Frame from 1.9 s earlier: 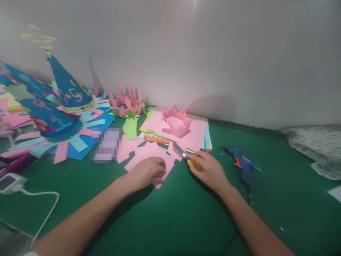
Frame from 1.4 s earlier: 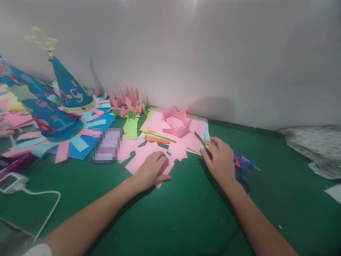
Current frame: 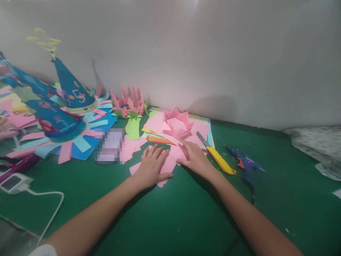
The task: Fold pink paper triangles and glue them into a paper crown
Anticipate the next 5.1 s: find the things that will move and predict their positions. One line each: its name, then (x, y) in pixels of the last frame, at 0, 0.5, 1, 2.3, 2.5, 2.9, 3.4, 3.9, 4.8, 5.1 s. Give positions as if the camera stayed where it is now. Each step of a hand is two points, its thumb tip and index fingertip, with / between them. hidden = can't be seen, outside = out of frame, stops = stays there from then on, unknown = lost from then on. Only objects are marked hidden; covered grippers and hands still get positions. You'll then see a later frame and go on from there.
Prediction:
pink paper square: (167, 164) (171, 165) (171, 166) (169, 164) (174, 165) (179, 159) (174, 161) (174, 161) (176, 162) (176, 163)
pink paper piece: (178, 152) (182, 154) (183, 156) hidden hidden (182, 150) (183, 151) (184, 151) (190, 151) (191, 150)
pile of pink paper squares: (140, 166) (142, 165) (142, 164) (165, 166) (171, 167) (176, 166) (172, 165) (172, 164) (168, 155) (160, 152)
left hand: (172, 175)/(169, 153) (174, 176)/(177, 157) (174, 176)/(178, 159) (172, 178)/(170, 151) (176, 178)/(175, 150) (181, 178)/(178, 148) (177, 177)/(173, 160) (173, 169)/(173, 157) (172, 168)/(176, 155) (180, 178)/(175, 151)
right hand: (179, 158)/(179, 140) (180, 163)/(180, 141) (184, 158)/(180, 141) (176, 171)/(172, 155) (176, 167)/(176, 152) (183, 160)/(185, 143) (182, 169)/(175, 162) (180, 166)/(175, 166) (205, 154)/(202, 153) (208, 152)/(205, 152)

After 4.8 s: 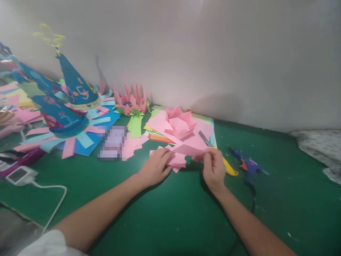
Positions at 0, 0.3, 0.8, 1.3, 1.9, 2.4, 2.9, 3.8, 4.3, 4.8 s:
pile of pink paper squares: (168, 154) (161, 151) stops
left hand: (172, 166)/(176, 154) (180, 177)/(176, 150) (177, 169)/(173, 154) (167, 156)/(167, 152) (171, 163)/(174, 163) (176, 167)/(173, 167) (178, 169)/(174, 167) (177, 167)/(168, 163) (177, 168)/(170, 165) (175, 168)/(177, 167)
right hand: (207, 154)/(203, 153) (209, 152)/(207, 152) (205, 153)/(203, 152) (187, 167)/(183, 167) (184, 162)/(185, 164) (183, 164)/(184, 156) (178, 168)/(179, 170) (178, 165)/(180, 169) stops

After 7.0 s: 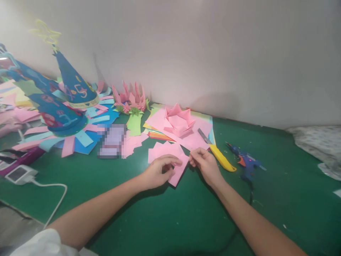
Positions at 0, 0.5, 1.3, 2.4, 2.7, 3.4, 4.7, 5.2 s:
pink paper square: (178, 170) (178, 163) (177, 161) (174, 157) (174, 162) (173, 162) stops
left hand: (175, 171)/(183, 165) (176, 166)/(180, 157) (176, 165)/(178, 154) (168, 160)/(170, 153) (170, 165)/(173, 156) (175, 168)/(175, 158) (168, 162)/(173, 161) (167, 165)/(171, 167)
right hand: (189, 152)/(191, 159) (180, 160)/(185, 170) (178, 163)/(184, 173) (181, 161)/(182, 161) (177, 164)/(174, 156) (179, 164)/(175, 163) (174, 169)/(173, 170) (171, 172)/(172, 174)

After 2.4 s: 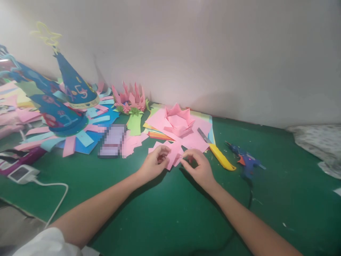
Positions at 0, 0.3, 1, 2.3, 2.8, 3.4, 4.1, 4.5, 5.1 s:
left hand: (168, 159)/(170, 152) (170, 164)/(173, 155) (175, 167)/(175, 157) (168, 161)/(172, 160) (167, 164)/(171, 166) (165, 166)/(167, 165) (165, 165)/(167, 165) (164, 165)/(166, 165) (166, 167)/(166, 165)
right hand: (181, 160)/(181, 159) (177, 163)/(174, 155) (178, 163)/(175, 162) (174, 168)/(173, 169) (171, 171)/(171, 173) (172, 166)/(175, 170) stops

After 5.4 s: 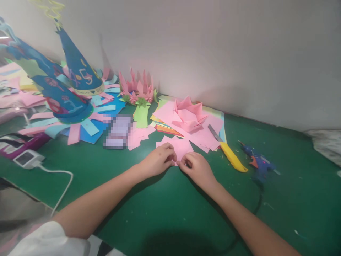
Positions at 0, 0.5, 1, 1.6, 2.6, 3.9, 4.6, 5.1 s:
pink paper square: (178, 156) (179, 155) (179, 156) (179, 156) (180, 156) (187, 165) stops
right hand: (180, 162)/(186, 167) (180, 165)/(179, 167) (182, 169)/(175, 165) (181, 168)/(176, 167) (184, 170)/(179, 168) (192, 157)/(186, 149) (186, 155)/(182, 157) (186, 158)/(181, 158)

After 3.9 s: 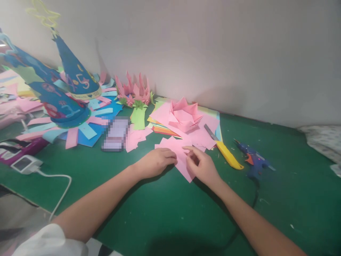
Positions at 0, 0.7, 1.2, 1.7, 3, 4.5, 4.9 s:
right hand: (188, 157)/(183, 149) (182, 155)/(179, 156) (182, 158)/(178, 158) (183, 158)/(178, 158) (189, 156)/(182, 158) (181, 159)/(178, 159) (181, 160)/(178, 160)

